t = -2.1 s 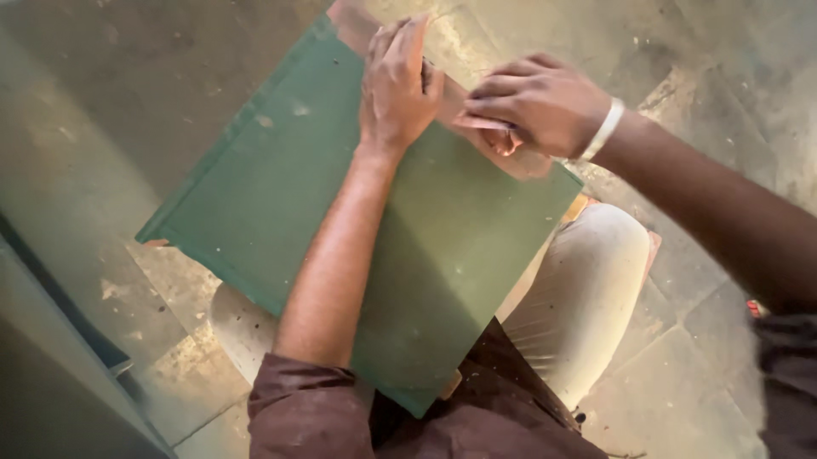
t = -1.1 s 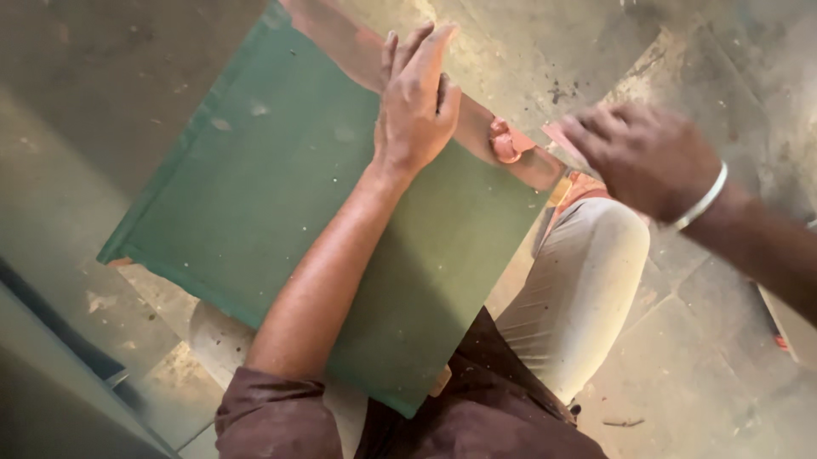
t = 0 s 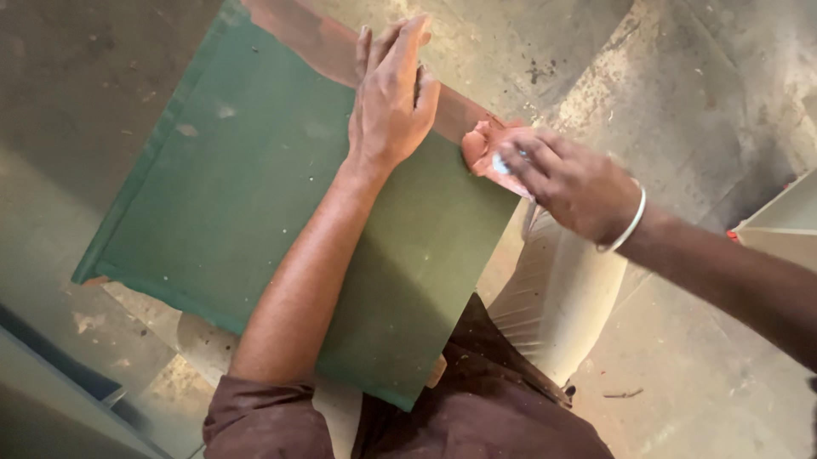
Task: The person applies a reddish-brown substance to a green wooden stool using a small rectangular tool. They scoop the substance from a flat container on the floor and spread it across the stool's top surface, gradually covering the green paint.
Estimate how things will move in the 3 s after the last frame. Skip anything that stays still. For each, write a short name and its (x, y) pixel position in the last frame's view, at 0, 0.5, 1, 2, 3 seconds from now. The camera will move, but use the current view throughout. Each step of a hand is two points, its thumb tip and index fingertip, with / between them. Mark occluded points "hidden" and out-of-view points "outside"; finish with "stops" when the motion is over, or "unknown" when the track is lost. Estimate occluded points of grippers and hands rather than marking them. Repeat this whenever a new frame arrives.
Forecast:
small rectangular putty scraper: (508, 159) (528, 152) (538, 164) (530, 133) (536, 185)
left hand: (421, 73)/(421, 19) (467, 87)/(478, 32) (484, 96)/(488, 46) (460, 76)/(466, 28) (457, 60)/(468, 28)
right hand: (534, 172)/(504, 145) (542, 164)/(518, 143) (558, 183)/(545, 148) (543, 140)/(515, 114) (553, 188)/(520, 173)

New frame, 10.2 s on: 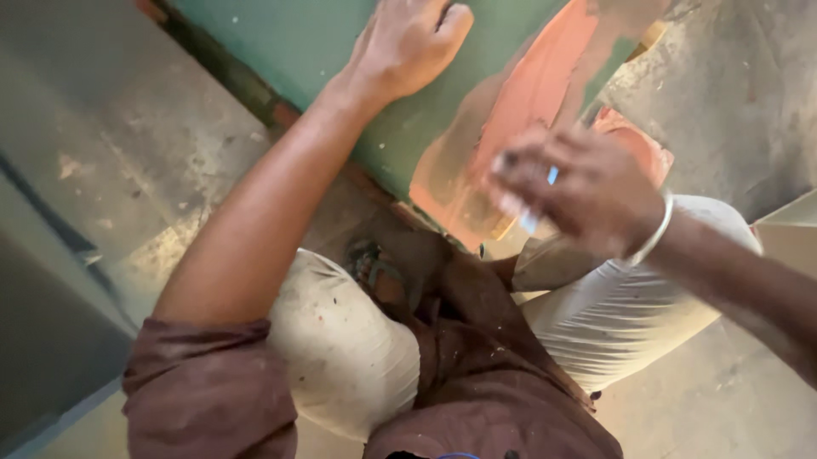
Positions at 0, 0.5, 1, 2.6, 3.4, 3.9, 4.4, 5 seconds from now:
small rectangular putty scraper: (523, 185) (566, 42) (653, 29) (489, 208) (465, 271) (600, 51) (530, 67) (456, 74)
left hand: (457, 11)/(446, 12) (467, 7)/(457, 6) (471, 11)/outside unknown
right hand: (531, 186)/(497, 167) (559, 61)/(551, 45) (663, 53)/(625, 22) (515, 216)/(470, 188) (487, 279)/(460, 237) (618, 94)/(610, 56) (562, 97)/(571, 49) (450, 220)/(437, 186)

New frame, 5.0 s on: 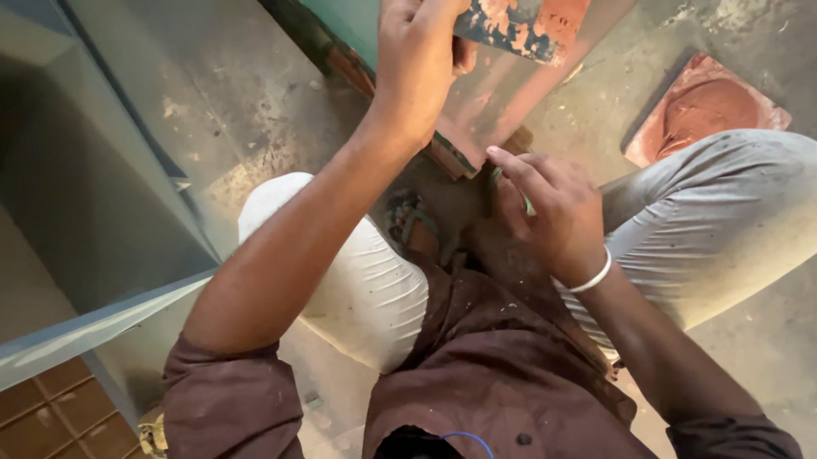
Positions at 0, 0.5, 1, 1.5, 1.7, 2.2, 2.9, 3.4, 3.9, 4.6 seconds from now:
small rectangular putty scraper: (523, 23) (513, 22) (511, 16) (509, 22) (567, 126) outside (566, 52) (549, 29) outside outside
left hand: outside/(476, 29) outside/(458, 37) outside/(458, 29) outside/(452, 3) (488, 65)/(555, 36) outside outside outside outside outside
right hand: (506, 190)/(494, 152) (490, 212)/(511, 152) (469, 230)/(513, 163) (591, 190)/(592, 144) (667, 151)/(710, 14) outside (595, 60)/(564, 16) (591, 27)/(571, 14) unknown

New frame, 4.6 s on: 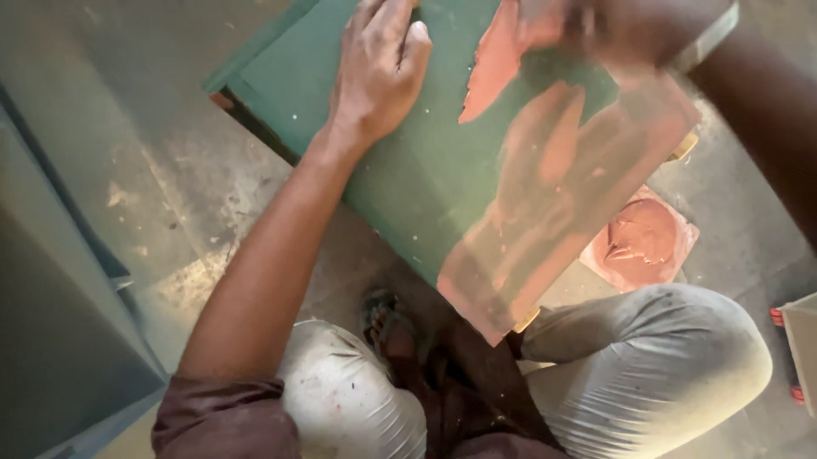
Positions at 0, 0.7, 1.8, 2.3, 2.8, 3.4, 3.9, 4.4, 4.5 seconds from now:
small rectangular putty scraper: (546, 26) (489, 144) (417, 197) (736, 195) (603, 261) (589, 249) (592, 243) (658, 196) (746, 127)
left hand: (413, 32)/outside (402, 23)/outside outside (554, 123)/(550, 81) (736, 243)/(746, 229) (777, 227)/(804, 203) (755, 126)/(796, 103) outside (331, 1)/outside
right hand: (548, 114)/(518, 90) (519, 129)/(484, 120) (459, 180)/(436, 174) (739, 207)/(734, 192) (624, 271)/(622, 262) (589, 259)/(588, 251) (587, 251)/(583, 243) (671, 196)/(674, 185) (744, 152)/(749, 138)

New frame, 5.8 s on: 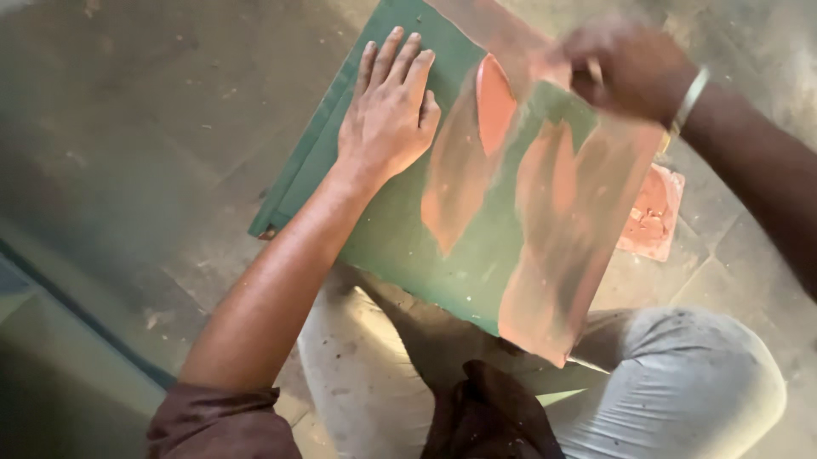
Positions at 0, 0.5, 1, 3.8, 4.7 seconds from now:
small rectangular putty scraper: (562, 64) (501, 153) (456, 215) hidden (265, 87)
left hand: (424, 97)/(423, 51) (409, 83)/(404, 56) (353, 119)/(349, 98) (293, 102)/(273, 70) (172, 158)/(140, 119)
right hand: (579, 79)/(546, 65) (526, 160)/(481, 149) (482, 219)/(438, 211) unknown

